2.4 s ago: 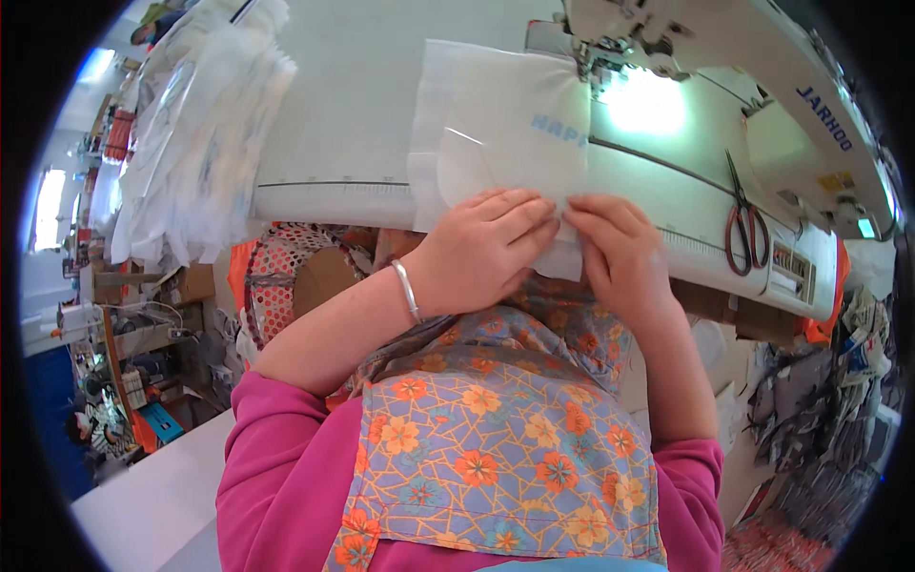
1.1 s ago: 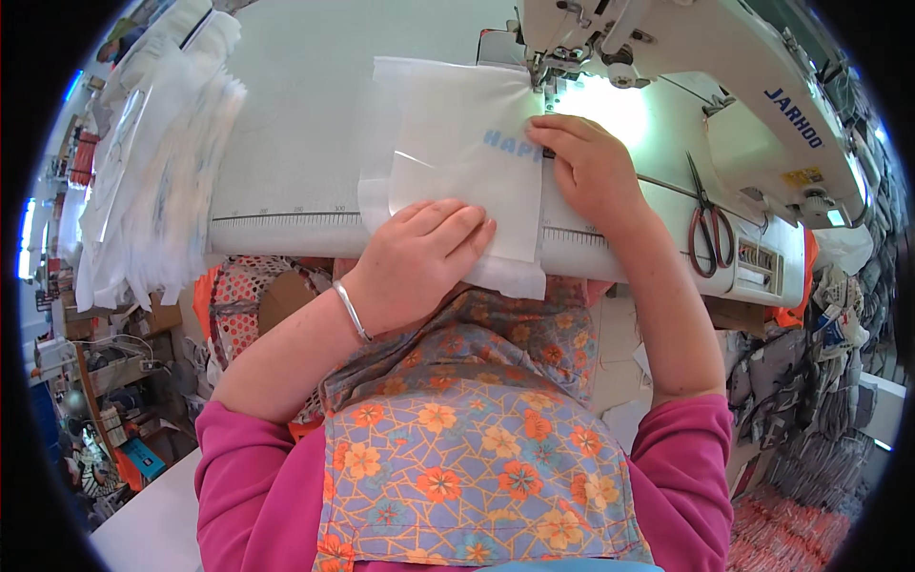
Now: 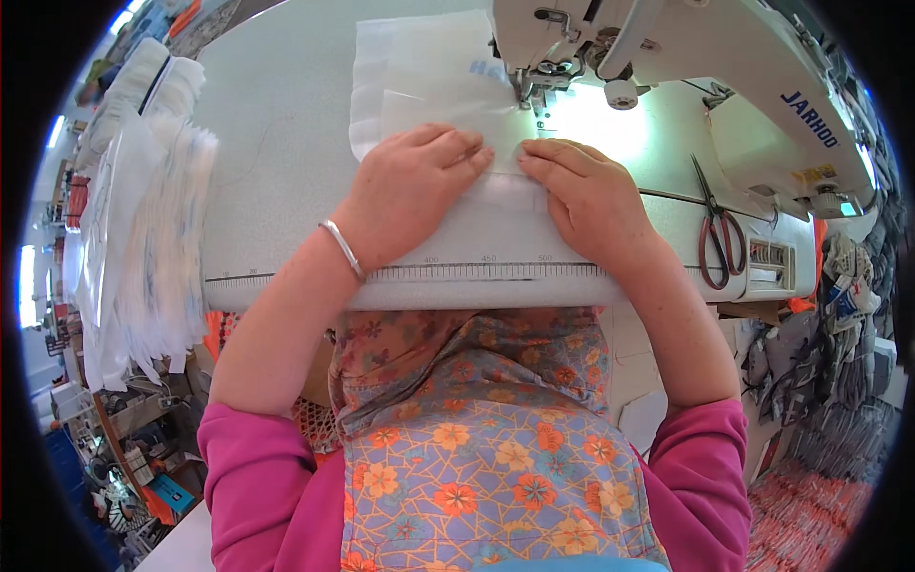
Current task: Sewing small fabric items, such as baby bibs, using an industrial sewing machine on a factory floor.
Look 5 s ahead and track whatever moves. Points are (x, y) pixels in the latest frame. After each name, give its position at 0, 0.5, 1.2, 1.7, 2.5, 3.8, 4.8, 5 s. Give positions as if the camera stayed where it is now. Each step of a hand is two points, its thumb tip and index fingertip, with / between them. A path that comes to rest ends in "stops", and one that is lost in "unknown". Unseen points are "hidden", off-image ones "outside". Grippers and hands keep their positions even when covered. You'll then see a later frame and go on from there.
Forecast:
white padded panel with blue HAPPY lettering: (436, 100) (433, 64) (421, 47) (376, 95) (415, 148) (418, 146) (415, 161) (415, 164)
left hand: (456, 179)/(481, 152) (449, 119)/(480, 102) (451, 129)/(489, 103) (482, 135)/(492, 93) (480, 156)/(503, 123) (492, 138)/(502, 82) unknown
right hand: (555, 184)/(526, 160) (544, 170)/(522, 134) (549, 162)/(536, 132) (544, 161)/(523, 137) (548, 174)/(523, 141) unknown

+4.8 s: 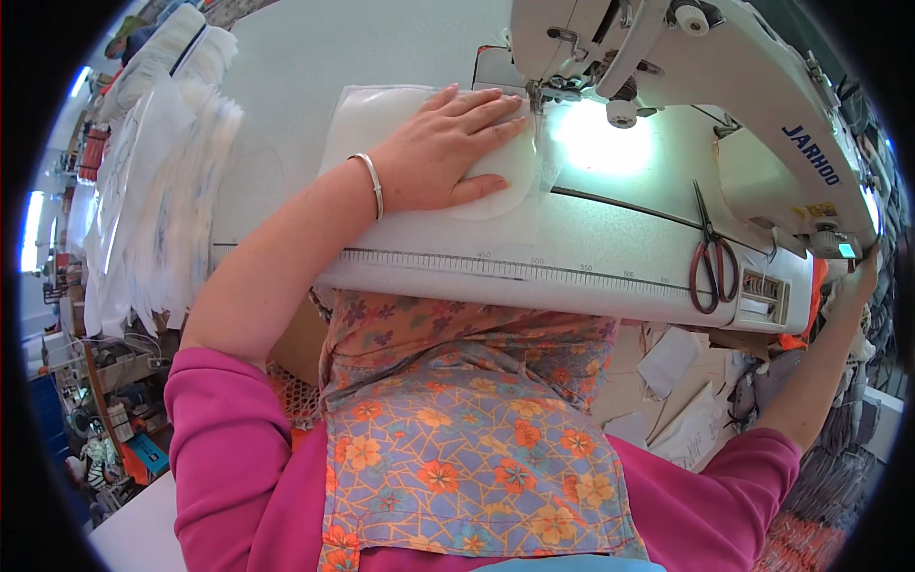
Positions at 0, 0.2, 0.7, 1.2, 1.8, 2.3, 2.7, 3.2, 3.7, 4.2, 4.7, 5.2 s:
white padded panel with blue HAPPY lettering: (432, 155) (431, 158) (427, 164) (434, 152) (434, 133) (430, 130) (439, 134) (449, 154) (464, 152) (469, 112) (472, 96) (472, 73)
right hand: (872, 246)/(868, 236) (855, 257)/(853, 246) (547, 178)/(525, 153) (557, 180)/(534, 149) (526, 184)/(525, 140) (529, 179)/(533, 135) (521, 184)/(524, 141) (535, 178)/(532, 137) (551, 169)/(540, 139) (554, 177)/(541, 148) (594, 168)/(566, 144) (563, 181)/(543, 148)

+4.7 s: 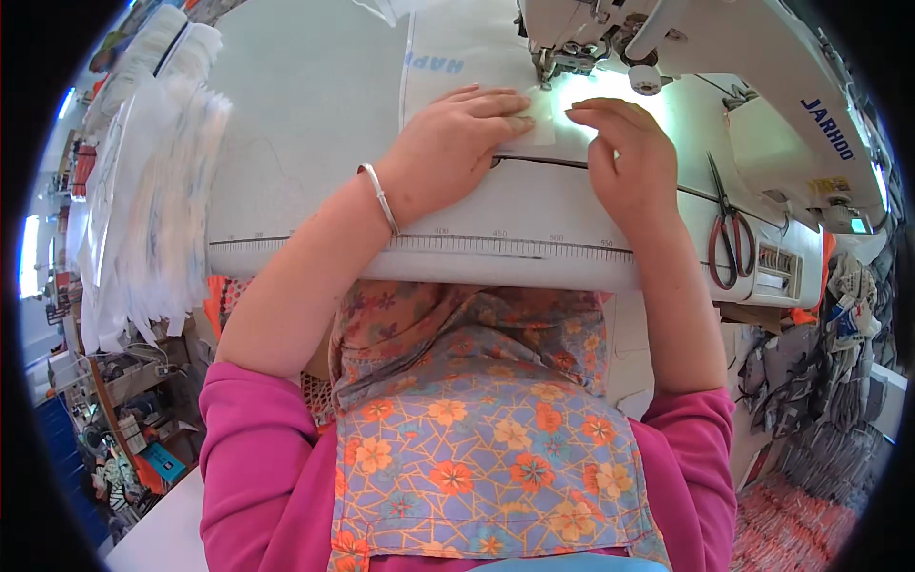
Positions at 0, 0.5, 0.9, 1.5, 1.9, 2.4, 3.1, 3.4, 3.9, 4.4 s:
white padded panel with blue HAPPY lettering: (472, 69) (471, 44) (465, 24) (461, 17) (423, 66) (412, 123) (420, 114) (424, 67) (436, 32) (426, 31)
left hand: (495, 142)/(531, 121) (491, 132)/(530, 115) (489, 95)/(527, 82) (489, 92)/(527, 77) (482, 110)/(507, 91) (520, 134)/(526, 87) (528, 140)/(532, 98) (506, 149)/(528, 128) (504, 98)/(529, 74) (501, 79)/(489, 39)
right hand: (604, 140)/(573, 115) (572, 154)/(550, 120) (567, 142)/(550, 104) (568, 137)/(556, 104) (572, 130)/(565, 96) (568, 145)/(548, 107) (570, 146)/(551, 114) (569, 152)/(550, 126) (570, 143)/(550, 109) (581, 146)/(562, 119)

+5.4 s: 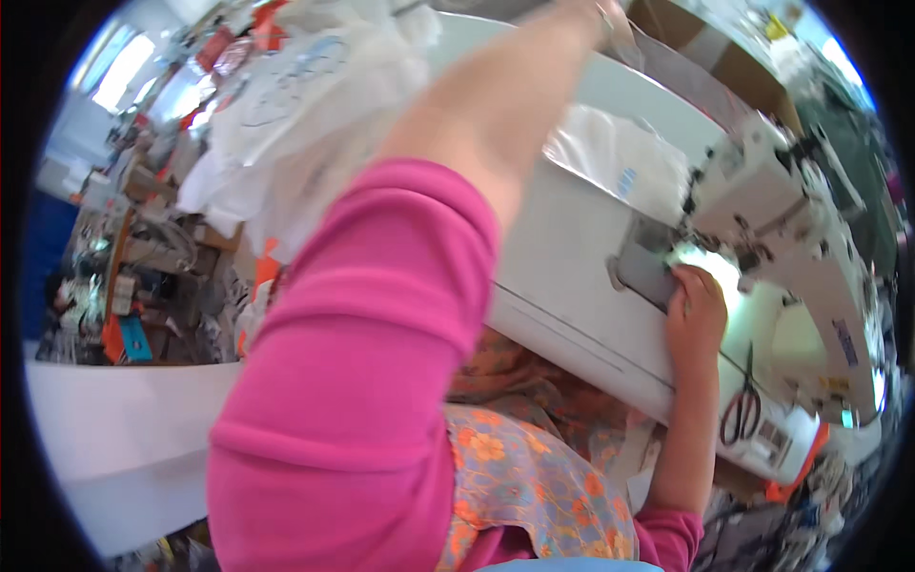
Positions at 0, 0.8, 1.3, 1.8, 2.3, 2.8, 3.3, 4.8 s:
white foam sheet: hidden hidden hidden (290, 147) (301, 111) (393, 89) (708, 331) (742, 341)
white bear-print fabric piece: (300, 79) (331, 62) (304, 33) (307, 31) (314, 70) (308, 8) (514, 191) (574, 248)
white fabric piece with blue lettering: hidden hidden hidden hidden hidden hidden (415, 141) (293, 81)
left hand: (631, 16)/(614, 6) (308, 128)/(301, 105) (232, 54)/(221, 65) (234, 57)/(227, 69) (268, 92)/(270, 92) (239, 31)/(238, 35) (487, 246)/(493, 236) (249, 32)/(250, 31)
right hand: (685, 290)/(680, 273) (679, 292)/(672, 278) (447, 180)/(417, 153) (345, 90)/(326, 84) (351, 84)/(339, 79) (503, 33)/(485, 15) (730, 327)/(731, 305) (738, 401)/(749, 386)

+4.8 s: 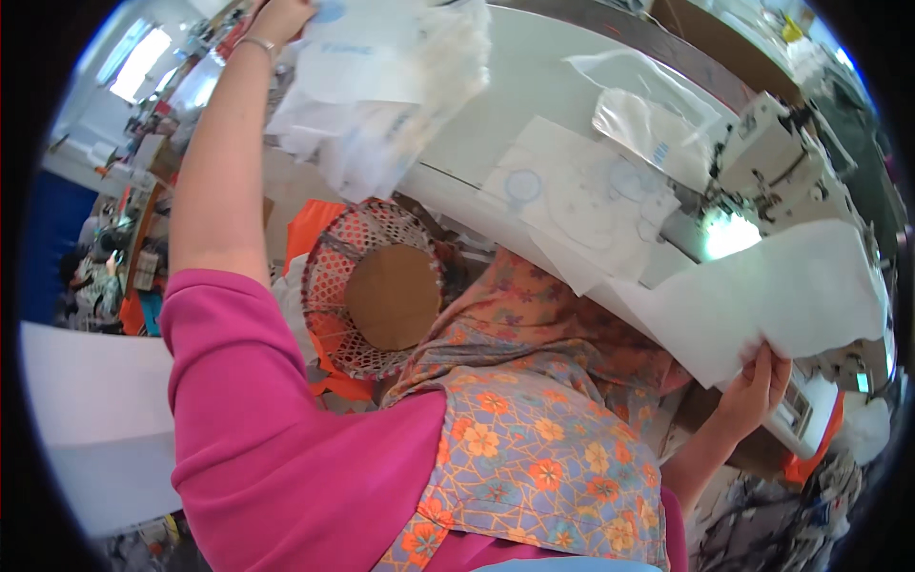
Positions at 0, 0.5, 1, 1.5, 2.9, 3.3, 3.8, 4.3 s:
white foam sheet: (765, 297) (794, 312) (793, 268) (794, 428) (608, 258) (605, 264) (602, 259) (602, 342)
white bear-print fabric piece: (615, 200) (615, 200) (615, 200) (615, 200) (615, 200) (615, 200) (535, 181) (611, 209)
white bear-print fabric piece: (558, 193) (568, 200) (599, 203) (708, 232) hidden hidden hidden hidden
left hand: (315, 3)/(314, 2) (571, 245)/(585, 212) (547, 215)/(560, 211) (641, 211)/(667, 208) (578, 212)/(590, 200) (609, 229)/(623, 207) (533, 148)/(524, 128) (581, 149)/(573, 91)
right hand: (765, 353)/(774, 339) (796, 372)/(808, 356) (797, 341)/(803, 325) (806, 428)/(815, 410) (666, 265)/(657, 247) (664, 267)/(658, 251) (637, 273)/(645, 245) (632, 276)/(643, 247)

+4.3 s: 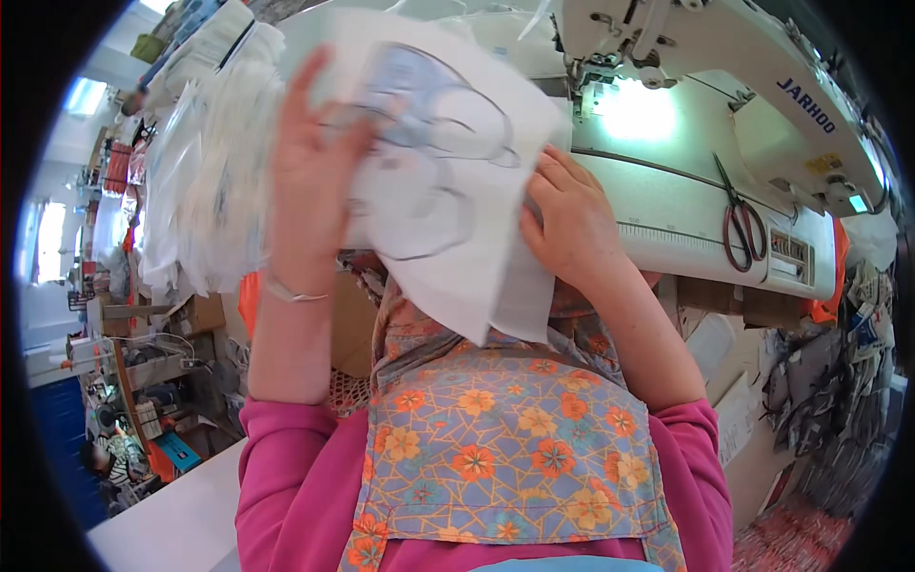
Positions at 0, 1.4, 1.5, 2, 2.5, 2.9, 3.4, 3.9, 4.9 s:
white foam sheet: (526, 293) (490, 299) (491, 301) (501, 298) (506, 283) (506, 283) (509, 275) (526, 251) (528, 230)
white bear-print fabric piece: (429, 164) (496, 196) (496, 195) (505, 195) (508, 185) (512, 183) (509, 163) (512, 140) (507, 110)
left hand: (363, 124)/(331, 70) (533, 152)/(550, 123) (536, 153)/(552, 122) (559, 165)/(562, 125) (573, 160)/(571, 112) (574, 157)/(573, 112) (566, 173)/(569, 123) (559, 171)/(568, 131) (552, 168)/(565, 142)
right hand: (526, 206)/(523, 171) (553, 174)/(551, 152) (554, 174)/(552, 153) (578, 175)/(572, 155) (601, 127)/(583, 106) (603, 128)/(586, 106) (602, 142)/(583, 123) (602, 141)/(583, 120) (609, 152)/(589, 130)

